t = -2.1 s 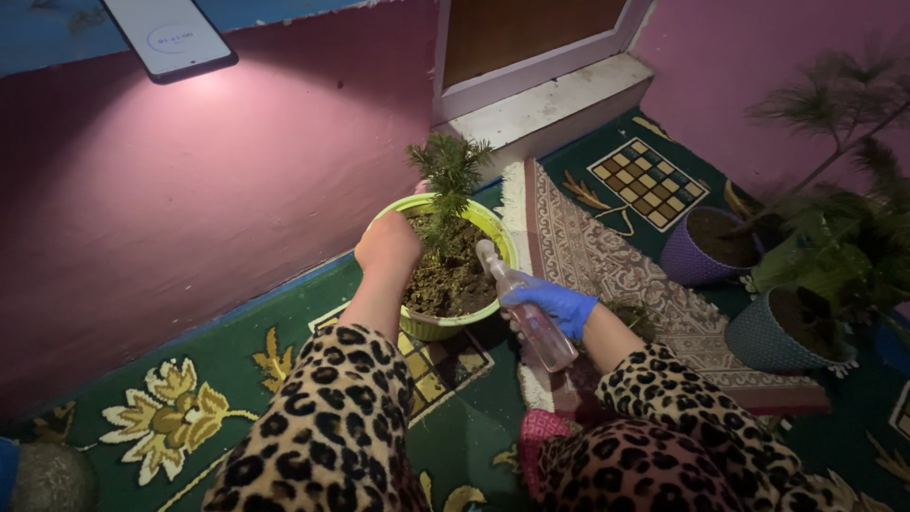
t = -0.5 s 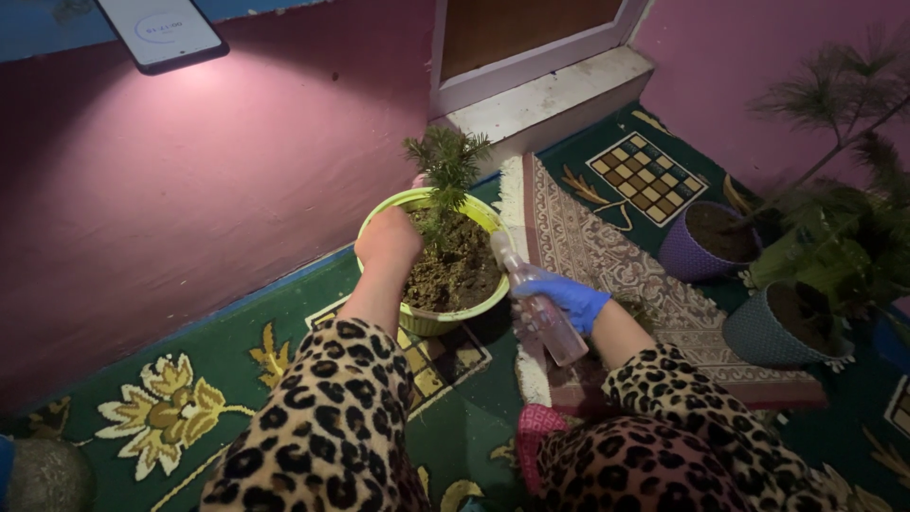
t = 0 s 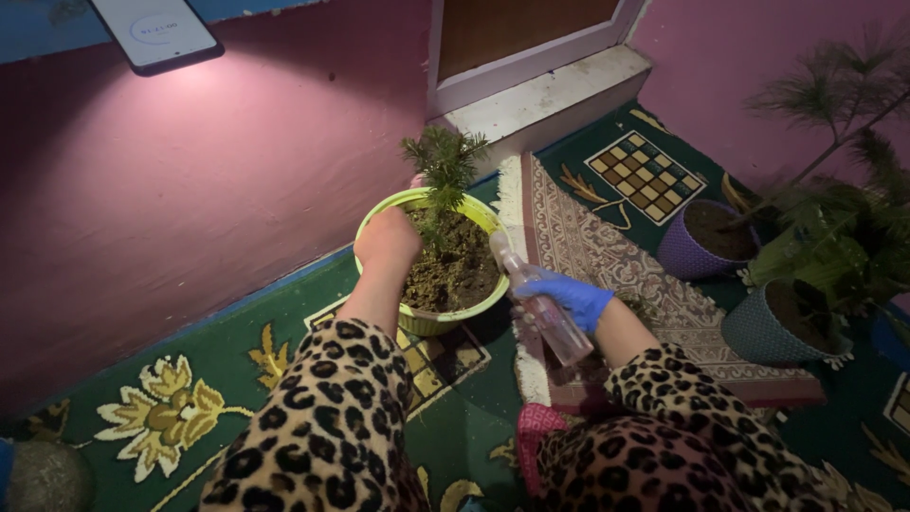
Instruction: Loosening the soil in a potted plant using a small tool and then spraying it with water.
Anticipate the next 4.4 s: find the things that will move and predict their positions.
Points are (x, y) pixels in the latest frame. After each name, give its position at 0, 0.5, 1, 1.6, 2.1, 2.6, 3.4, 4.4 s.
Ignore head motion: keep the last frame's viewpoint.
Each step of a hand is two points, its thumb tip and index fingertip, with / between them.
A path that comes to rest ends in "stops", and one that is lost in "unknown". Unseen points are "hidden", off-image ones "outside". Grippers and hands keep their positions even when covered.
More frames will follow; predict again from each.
clear spray bottle: (543, 306) (567, 319) (561, 325) (514, 327) (429, 323) (365, 267) (334, 284) (330, 278)
left hand: (402, 234)/(399, 237) (406, 237)/(403, 239) (407, 236)/(404, 238) (390, 237)/(385, 234) (364, 267)/(349, 257) (325, 271)/(315, 275) (275, 222)/(269, 225) (294, 247)/(293, 242)
right hand: (517, 295)/(512, 273) (540, 289)/(539, 289) (530, 299)/(530, 294) (481, 318)/(475, 289) (386, 305)/(404, 271) (339, 225)/(389, 228) (311, 256)/(370, 248) (295, 236)/(360, 234)

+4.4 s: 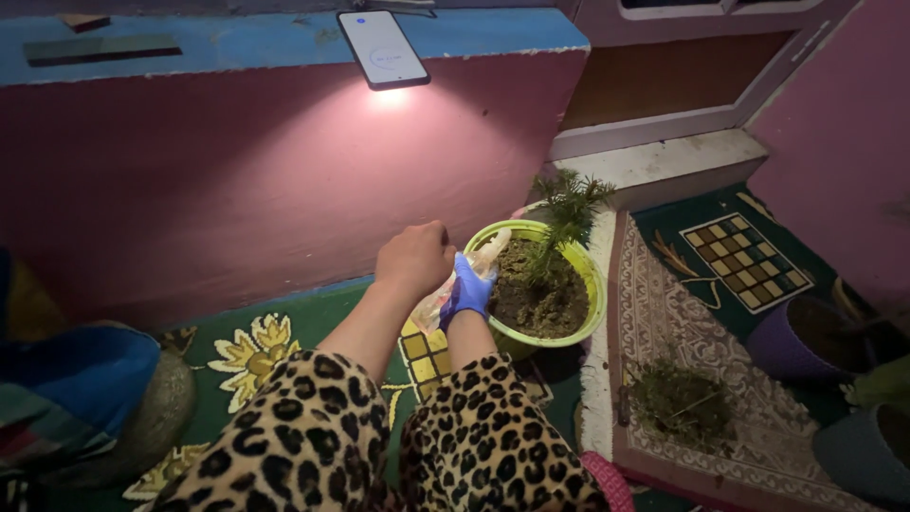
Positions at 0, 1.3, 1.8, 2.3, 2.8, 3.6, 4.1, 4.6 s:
clear spray bottle: (456, 284) (457, 284) (456, 284) (454, 285) (448, 288) (442, 291) stops
right hand: (443, 242)/(488, 253) (443, 241)/(491, 255) (451, 244)/(495, 258) (456, 255)/(497, 265) (437, 242)/(482, 257) (469, 236)/(463, 251) (464, 301)/(443, 255) (461, 303)/(441, 257)

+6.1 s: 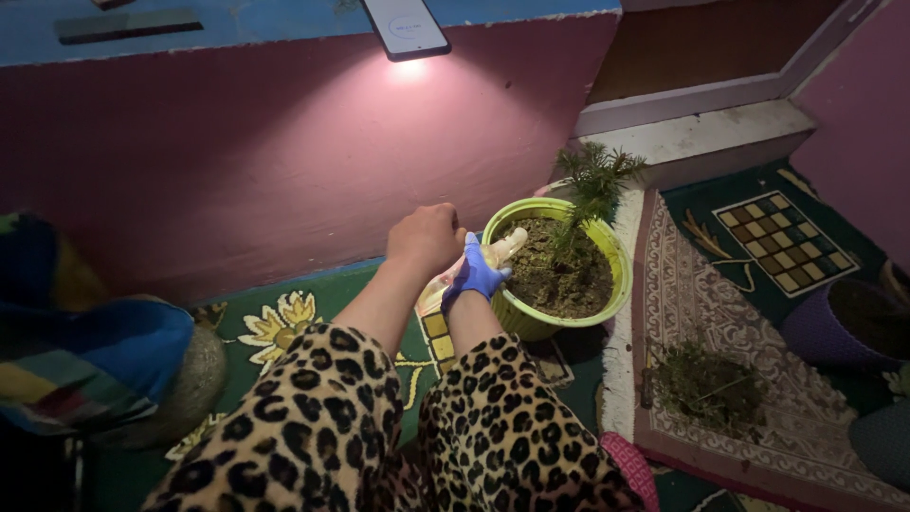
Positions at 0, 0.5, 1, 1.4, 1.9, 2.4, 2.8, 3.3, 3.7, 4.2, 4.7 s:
clear spray bottle: (465, 273) (468, 270) (481, 261) (491, 260) (489, 257) (485, 258) (485, 258) (483, 258) (482, 258) (481, 259) (475, 263)
right hand: (468, 230)/(507, 261) (469, 221)/(509, 248) (480, 217)/(524, 237) (497, 221)/(529, 246) (494, 210)/(527, 232) (490, 215)/(519, 231) (488, 214)/(521, 235) (484, 211)/(515, 228) (482, 210)/(515, 229) (486, 216)/(520, 236) (474, 216)/(510, 239)

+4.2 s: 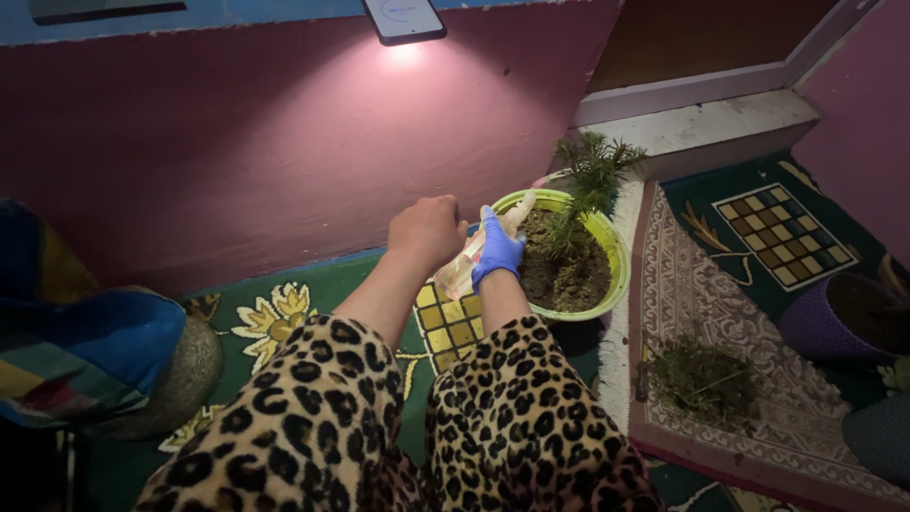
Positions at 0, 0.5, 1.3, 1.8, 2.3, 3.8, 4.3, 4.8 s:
clear spray bottle: (479, 252) (473, 255) (473, 259) (469, 266) (461, 266) (464, 281) (467, 278) (473, 273)
right hand: (484, 208)/(519, 228) (472, 208)/(509, 231) (464, 207)/(503, 229) (461, 209)/(494, 235) (459, 266)/(471, 239) (467, 238)/(512, 265) (470, 236)/(512, 261) (478, 233)/(516, 257)

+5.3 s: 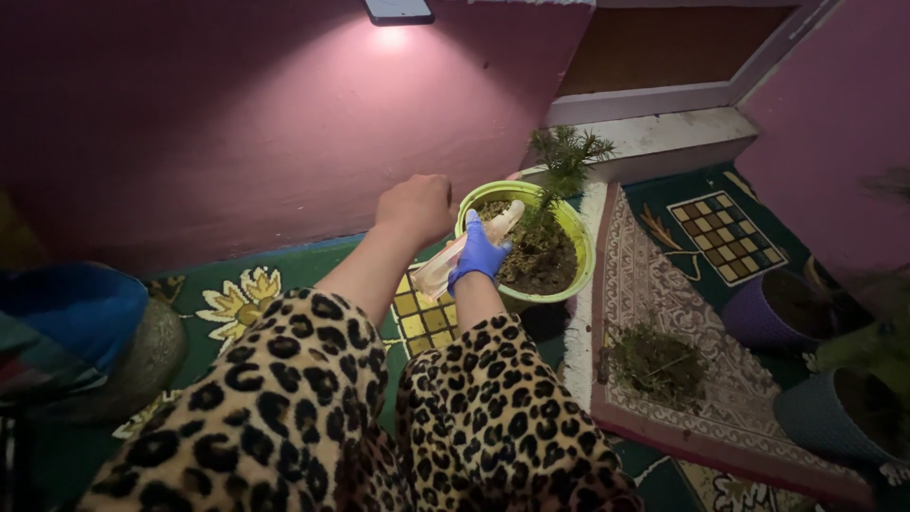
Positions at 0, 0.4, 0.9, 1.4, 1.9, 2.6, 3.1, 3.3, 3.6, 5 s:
clear spray bottle: (461, 253) (465, 249) (464, 248) (449, 252) (440, 259) (438, 269) (419, 248) (395, 275) (413, 282) (413, 275)
left hand: (452, 203)/(444, 208) (449, 206)/(441, 209) (449, 206)/(441, 209) (448, 200)/(439, 208) (446, 199)/(438, 207) (449, 201)/(440, 204) (421, 199)/(413, 203) (396, 202)/(390, 206) (395, 204)/(389, 207) (623, 290)/(614, 278)
right hand: (465, 210)/(502, 235) (467, 203)/(502, 224) (465, 206)/(499, 225) (440, 199)/(474, 216) (445, 206)/(476, 226) (444, 225)/(475, 246) (418, 211)/(437, 207) (375, 241)/(396, 233) (403, 263)/(414, 257) (594, 313)/(596, 303)

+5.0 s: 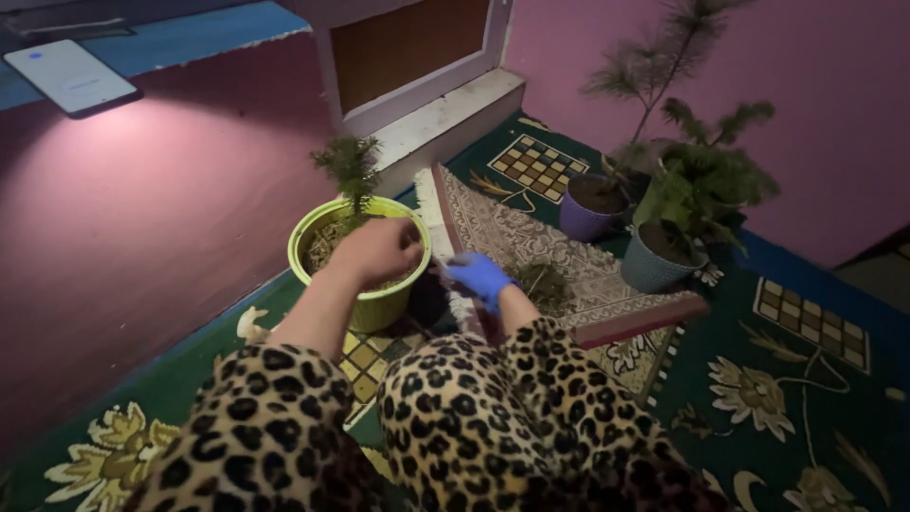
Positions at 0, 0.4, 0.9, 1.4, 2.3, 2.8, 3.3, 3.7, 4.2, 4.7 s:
small dark digging stick: hidden (486, 308) (485, 295) (502, 243) (323, 195) (354, 224) (348, 262) (354, 261) (366, 246) (372, 251)
left hand: (421, 250)/(418, 244) (441, 255)/(437, 254) (427, 254)/(421, 254) (410, 237)/(405, 233) (325, 228)/(320, 224) (321, 237)/(316, 235) (312, 278)/(310, 272) (325, 285)/(323, 280) stops
right hand: (434, 279)/(437, 271) (478, 320)/(480, 310) (485, 323)/(486, 318) (488, 246)/(494, 245) (324, 206)/(338, 202) (354, 236)/(360, 229) (346, 270)/(351, 262) (353, 267)/(356, 261) (367, 253)/(371, 251) (376, 232)/(387, 242)

